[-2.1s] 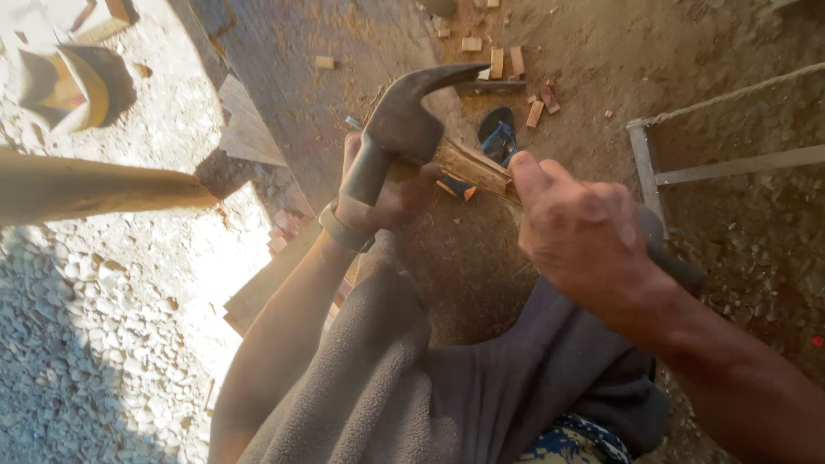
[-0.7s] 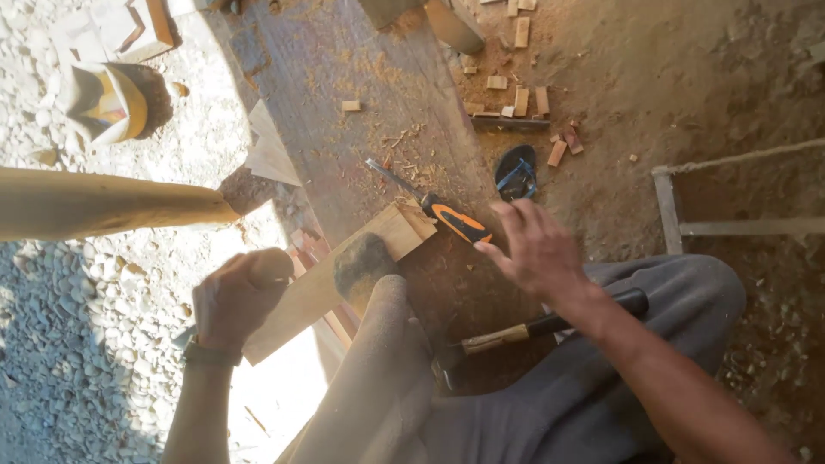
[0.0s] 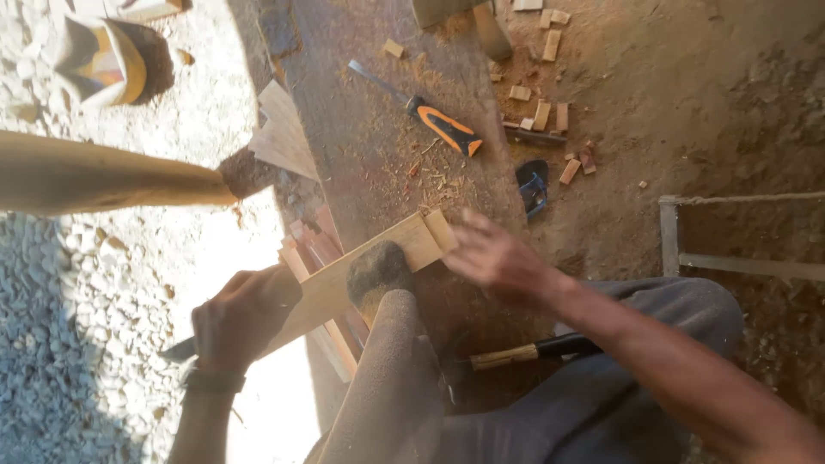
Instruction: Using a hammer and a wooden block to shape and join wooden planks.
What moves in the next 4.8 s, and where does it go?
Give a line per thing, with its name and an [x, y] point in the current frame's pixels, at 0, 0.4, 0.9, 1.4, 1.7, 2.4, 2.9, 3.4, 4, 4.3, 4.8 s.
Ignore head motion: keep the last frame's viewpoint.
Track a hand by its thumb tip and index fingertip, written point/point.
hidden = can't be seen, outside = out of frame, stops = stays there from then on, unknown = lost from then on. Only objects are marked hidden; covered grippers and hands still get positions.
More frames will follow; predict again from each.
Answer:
claw hammer: [535, 351] [536, 339] [651, 331] [800, 252] [756, 219] [697, 281] [688, 282] [730, 267] [681, 248] [674, 248] [686, 275]
wide chisel with wooden handle: [239, 316] [434, 95] [541, 131] [540, 140] [536, 147] [513, 147] [543, 163] [548, 167] [549, 163] [548, 161] [529, 120]
left hand: [286, 282]/[275, 280] [500, 121]/[477, 70] [577, 151]/[567, 130] [569, 161]/[558, 147] [564, 162]/[564, 144] [545, 165]/[543, 139] [561, 179]/[558, 162] [567, 186]/[562, 168] [561, 183]/[558, 164] [555, 187]/[559, 164] [563, 135]/[565, 102]
right hand: [465, 254]/[450, 250] [518, 347]/[525, 324] [630, 345]/[647, 351] [736, 248]/[760, 248] [697, 221]/[713, 193] [653, 277]/[667, 282] [648, 287]/[662, 290] [679, 273]/[700, 276] [656, 259]/[664, 256] [640, 253]/[650, 249] [644, 276]/[662, 280]

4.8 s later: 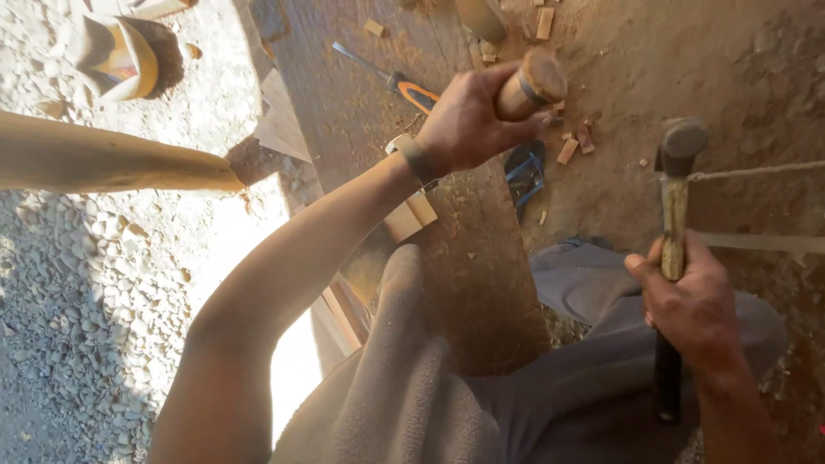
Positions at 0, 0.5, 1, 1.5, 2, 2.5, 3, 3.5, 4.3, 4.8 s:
claw hammer: [673, 260] [673, 255] [633, 221] [661, 262] [615, 271] [607, 270] [527, 219] [547, 244] [577, 259] [579, 261]
wide chisel with wooden handle: [511, 106] [528, 113] [518, 118] [406, 161] [421, 146] [422, 149] [393, 149] [367, 150] [406, 174] [412, 170]
left hand: [544, 120]/[546, 87] [547, 136]/[552, 109] [537, 139]/[547, 112] [450, 177]/[425, 174] [456, 168]/[436, 164] [459, 165]/[439, 168] [442, 197]/[442, 150] [412, 127]/[402, 136] [454, 177]/[428, 182] [455, 177]/[429, 183]
right hand: [635, 264]/[653, 267] [634, 261]/[651, 262] [614, 222]/[623, 222] [623, 260]/[635, 267] [583, 274]/[598, 284] [575, 273]/[589, 283] [550, 226]/[545, 210] [558, 253]/[560, 242] [569, 275]/[580, 256] [567, 272]/[581, 256]

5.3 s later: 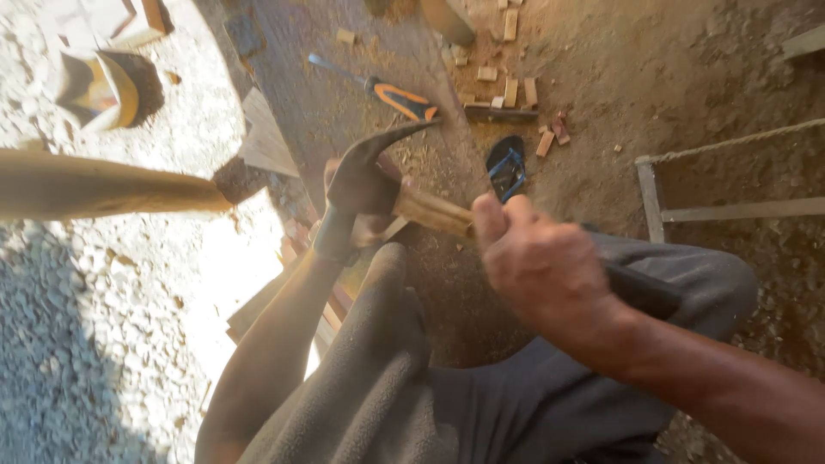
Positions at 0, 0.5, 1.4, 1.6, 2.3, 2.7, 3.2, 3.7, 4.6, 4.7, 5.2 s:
claw hammer: [474, 227] [543, 239] [540, 242] [504, 243] [557, 272] [554, 277] [496, 258] [569, 310] [506, 297] stops
wide chisel with wooden handle: [359, 154] [325, 136] [367, 188] [369, 187] [376, 181] [389, 194] [361, 193] [326, 192] [559, 257] [556, 270] [539, 269]
wooden plank with tenon ends: [264, 303] [264, 303] [264, 303] [264, 303] [264, 303] [264, 303] [264, 303] [264, 303] [264, 303] [260, 347] [282, 298]
left hand: [387, 211]/[409, 121] [321, 90]/[329, 111] [415, 201]/[405, 183] [420, 210]/[414, 172] [422, 164]/[410, 180] [440, 186]/[422, 193] [434, 209]/[443, 156] [376, 171]/[370, 170] [350, 334]/[331, 286] [341, 336]/[324, 296] [285, 283]/[316, 239]
right hand: [500, 226]/[502, 211] [553, 252]/[554, 222] [538, 259]/[540, 226] [516, 244]/[521, 232] [559, 289]/[564, 257] [564, 298]/[561, 262] [526, 254]/[530, 247] [542, 311]/[561, 302] [582, 263]/[536, 245] [578, 271]/[536, 255] [550, 290]/[533, 270]

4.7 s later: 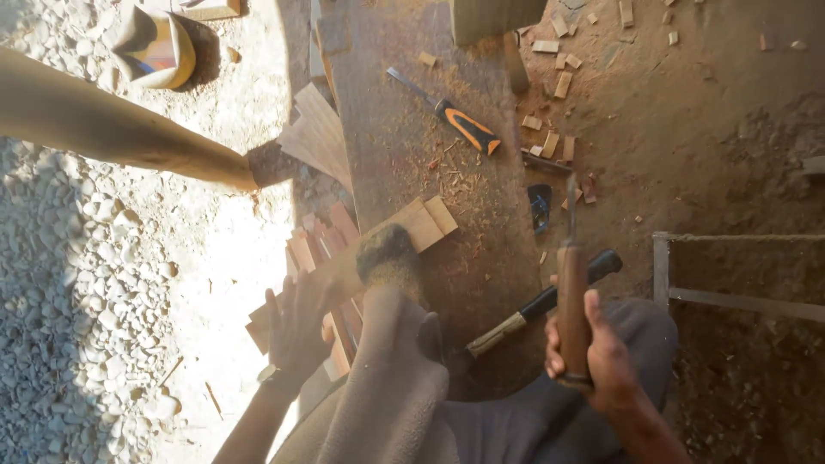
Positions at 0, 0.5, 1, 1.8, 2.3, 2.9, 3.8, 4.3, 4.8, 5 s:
wide chisel with wooden handle: [572, 290] [554, 288] [533, 279] [486, 291] [475, 288] [480, 293] [480, 290] [473, 282] [466, 274] [469, 283]
wooden plank with tenon ends: [346, 271] [361, 235] [346, 246] [341, 238] [350, 237] [354, 234] [365, 229] [374, 235] [395, 230] [398, 226]
left hand: [333, 319]/[329, 273] [292, 251]/[335, 215] [300, 251]/[331, 218] [298, 258]/[331, 229] [302, 257]/[333, 230] [308, 257]/[336, 231] [302, 265]/[337, 233] [302, 269]/[333, 234] [301, 266]/[330, 238] [295, 266]/[327, 237]
right hand: [597, 294]/[553, 274] [562, 308]/[546, 288] [528, 328]/[544, 273] [500, 354]/[504, 300] [479, 348]/[489, 291] [486, 358]/[496, 301] [487, 356]/[496, 298] [481, 349]/[490, 290] [474, 334]/[485, 277] [476, 347]/[486, 292]

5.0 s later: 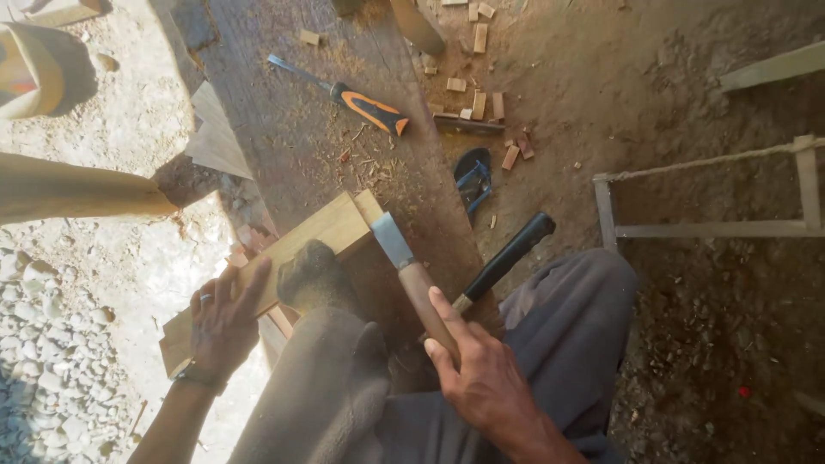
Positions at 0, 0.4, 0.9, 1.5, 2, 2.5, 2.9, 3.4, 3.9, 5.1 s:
wide chisel with wooden handle: [416, 284] [415, 271] [418, 275] [399, 241] [438, 306] [426, 303] [425, 301] [430, 259] [490, 249] [490, 242]
wooden plank with tenon ends: [275, 272] [273, 268] [274, 274] [275, 263] [283, 269] [282, 268] [281, 270] [281, 267] [265, 237] [263, 258]
left hand: [242, 295]/[268, 258] [241, 300]/[268, 257] [242, 299]/[270, 257] [246, 306]/[272, 255] [246, 296]/[274, 255] [246, 293]/[273, 255] [245, 297]/[273, 258] [242, 304]/[273, 254] [229, 271]/[229, 249] [237, 242]/[240, 278]
right hand: [433, 349]/[436, 289] [427, 335]/[429, 277] [433, 336]/[435, 278] [413, 287]/[416, 240] [478, 327]/[451, 301] [461, 325]/[436, 298] [459, 323]/[433, 296] [456, 277]/[439, 248] [504, 284]/[499, 244] [498, 283]/[500, 238]

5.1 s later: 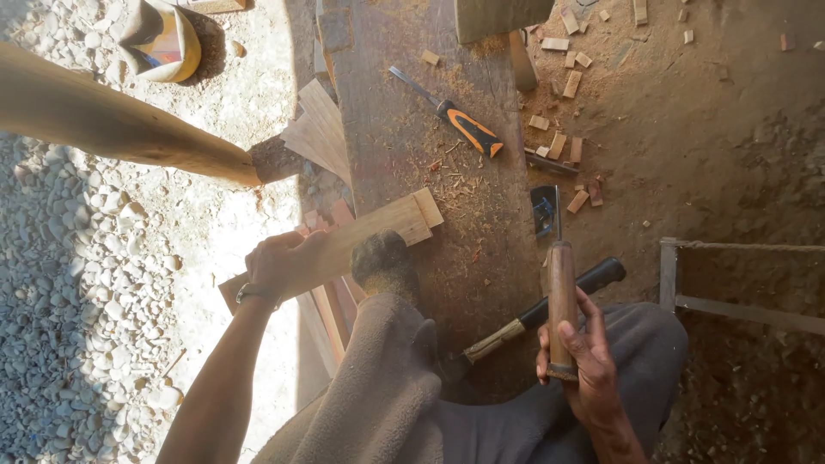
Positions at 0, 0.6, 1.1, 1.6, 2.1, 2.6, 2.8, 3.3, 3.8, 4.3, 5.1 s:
wide chisel with wooden handle: [562, 286] [495, 301] [445, 253] [370, 199] [448, 136] [449, 128] [452, 129] [450, 130] [451, 131] [451, 128] [436, 149]
wooden plank with tenon ends: [335, 251] [328, 276] stops
left hand: [320, 232]/[313, 265] [429, 293]/[460, 266] [487, 303]/[481, 274] [421, 220]/[411, 190] [482, 171]/[474, 138] [492, 143]/[484, 119] [490, 144]/[486, 114] [488, 144]/[484, 116] [490, 147]/[484, 119] [491, 145]/[484, 117] [478, 170]/[466, 155]
right hand: [566, 326]/[571, 284] [508, 329]/[507, 270] unknown

